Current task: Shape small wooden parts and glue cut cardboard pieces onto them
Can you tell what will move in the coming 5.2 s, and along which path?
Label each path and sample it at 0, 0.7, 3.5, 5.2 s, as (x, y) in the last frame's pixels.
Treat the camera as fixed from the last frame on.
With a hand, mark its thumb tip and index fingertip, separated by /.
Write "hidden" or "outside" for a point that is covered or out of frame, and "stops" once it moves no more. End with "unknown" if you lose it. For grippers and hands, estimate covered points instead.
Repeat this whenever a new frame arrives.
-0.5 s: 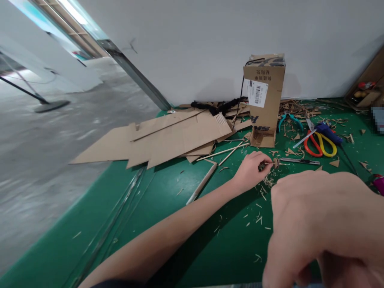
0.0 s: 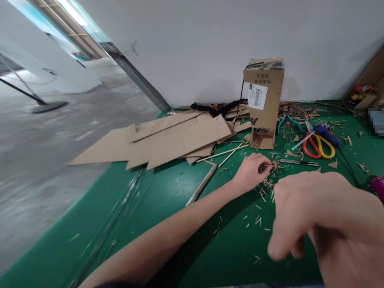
scissors with red and yellow handles: (315, 142) (315, 142) (315, 140) (301, 150)
Skechers-printed cardboard sheet: (187, 139) (187, 139) hidden (199, 105)
left hand: (270, 167)/(270, 168) (261, 162)/(265, 164) unknown

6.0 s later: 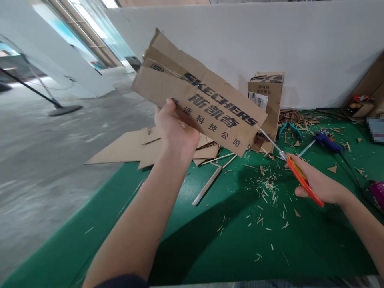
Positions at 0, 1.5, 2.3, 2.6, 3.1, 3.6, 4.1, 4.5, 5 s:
scissors with red and yellow handles: (290, 162) (288, 167) (292, 168) (295, 169) (292, 169) (287, 172) (291, 169) (285, 177) (282, 183)
Skechers-printed cardboard sheet: (199, 96) (225, 105) (221, 96) (227, 99) (226, 101) (222, 101) (172, 89) (232, 119) (245, 128)
left hand: (178, 100)/(176, 94) (200, 106)/(192, 104) (197, 105)/(186, 93) (202, 106)/(189, 89) (205, 108)/(194, 95) (197, 103)/(193, 101) (151, 83)/(141, 73) (213, 106)/(211, 95) (229, 118)/(225, 103)
right hand: (291, 193)/(287, 153) (289, 181)/(282, 162) (287, 179)/(284, 164) (289, 181)/(286, 167) (286, 177)/(289, 170) (281, 184)/(282, 174) (288, 186)/(287, 160) (284, 195)/(282, 169) (281, 201)/(280, 174)

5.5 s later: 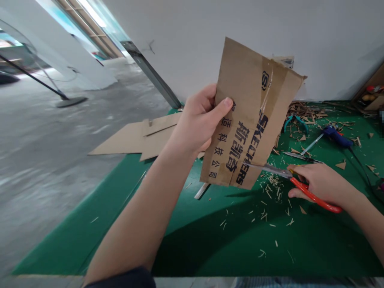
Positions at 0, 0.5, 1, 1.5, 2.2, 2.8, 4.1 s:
scissors with red and yellow handles: (290, 176) (288, 177) (289, 176) (292, 176) (291, 179) (294, 169) (316, 155)
Skechers-printed cardboard sheet: (247, 116) (249, 119) (252, 118) (259, 120) (254, 121) (217, 96) (191, 119)
left hand: (234, 101)/(231, 97) (236, 103)/(233, 96) (239, 104)/(238, 99) (246, 105)/(243, 104) (240, 105)/(237, 98) (204, 84)/(197, 84) (192, 93)/(184, 83)
right hand: (288, 193)/(288, 172) (287, 197)/(288, 176) (288, 198)/(289, 174) (289, 197)/(292, 174) (286, 193)/(295, 180) (288, 184)/(292, 170) (295, 161)/(298, 152)

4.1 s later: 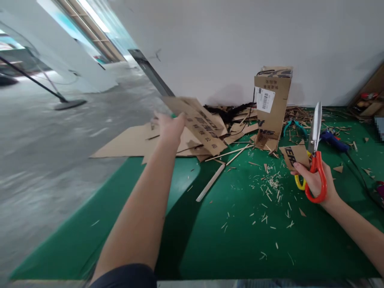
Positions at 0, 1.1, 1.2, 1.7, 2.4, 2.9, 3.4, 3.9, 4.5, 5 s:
scissors with red and yellow handles: (314, 158) (309, 156) (309, 155) (303, 157) (302, 159) (301, 159) (314, 160) (302, 159) (299, 163) (302, 159)
Skechers-printed cardboard sheet: (197, 124) (214, 132) stops
small rectangular cardboard piece: (295, 157) (289, 157) (290, 157) (285, 161) (285, 163) (282, 158) (270, 130) (271, 128) (270, 123) (280, 142)
left hand: (199, 100)/(191, 91) (299, 224)/(342, 203) (298, 232)/(347, 216) unknown
right hand: (294, 164)/(297, 156) (299, 160)/(303, 151) (298, 160)/(303, 151) (302, 156)/(300, 153) (293, 167)/(298, 154) (292, 171)/(299, 151) (302, 173)/(300, 151) (296, 178)/(289, 161) (293, 179)/(290, 155) (295, 173)/(291, 155)

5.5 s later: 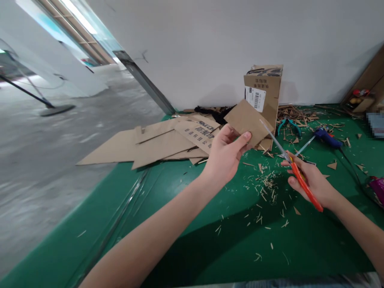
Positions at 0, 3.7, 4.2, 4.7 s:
small rectangular cardboard piece: (248, 124) (260, 138) (263, 143) (265, 144)
left hand: (252, 133)/(247, 125) (263, 142)/(265, 143) (266, 146)/(268, 150) (270, 148)/(272, 149)
right hand: (287, 179)/(283, 153) (287, 178)/(284, 157) (286, 174)/(283, 166) (287, 176)/(285, 170)

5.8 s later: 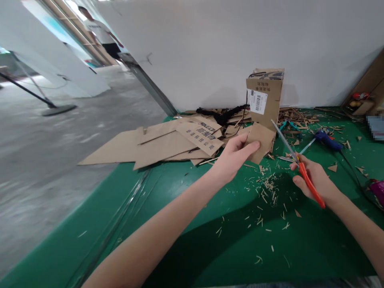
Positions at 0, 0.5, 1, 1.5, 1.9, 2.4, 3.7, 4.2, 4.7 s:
small rectangular cardboard piece: (259, 142) (259, 144) (260, 146) (261, 148) (262, 149) (263, 152) (264, 153) (263, 154) (257, 140)
left hand: (261, 143)/(263, 141) (266, 146)/(263, 148) (264, 148)/(263, 152) (267, 151)/(264, 155) (267, 151)/(263, 155) (269, 154)/(265, 158) (270, 154)/(267, 160) (269, 156)/(267, 161) (257, 149)/(264, 135)
right hand: (291, 176)/(288, 161) (291, 180)/(288, 158) (290, 182)/(286, 157) (290, 184)/(286, 156) (290, 178)/(285, 160) (288, 183)/(285, 160) (289, 177)/(287, 167) (290, 176)/(291, 172) (295, 173)/(293, 172)

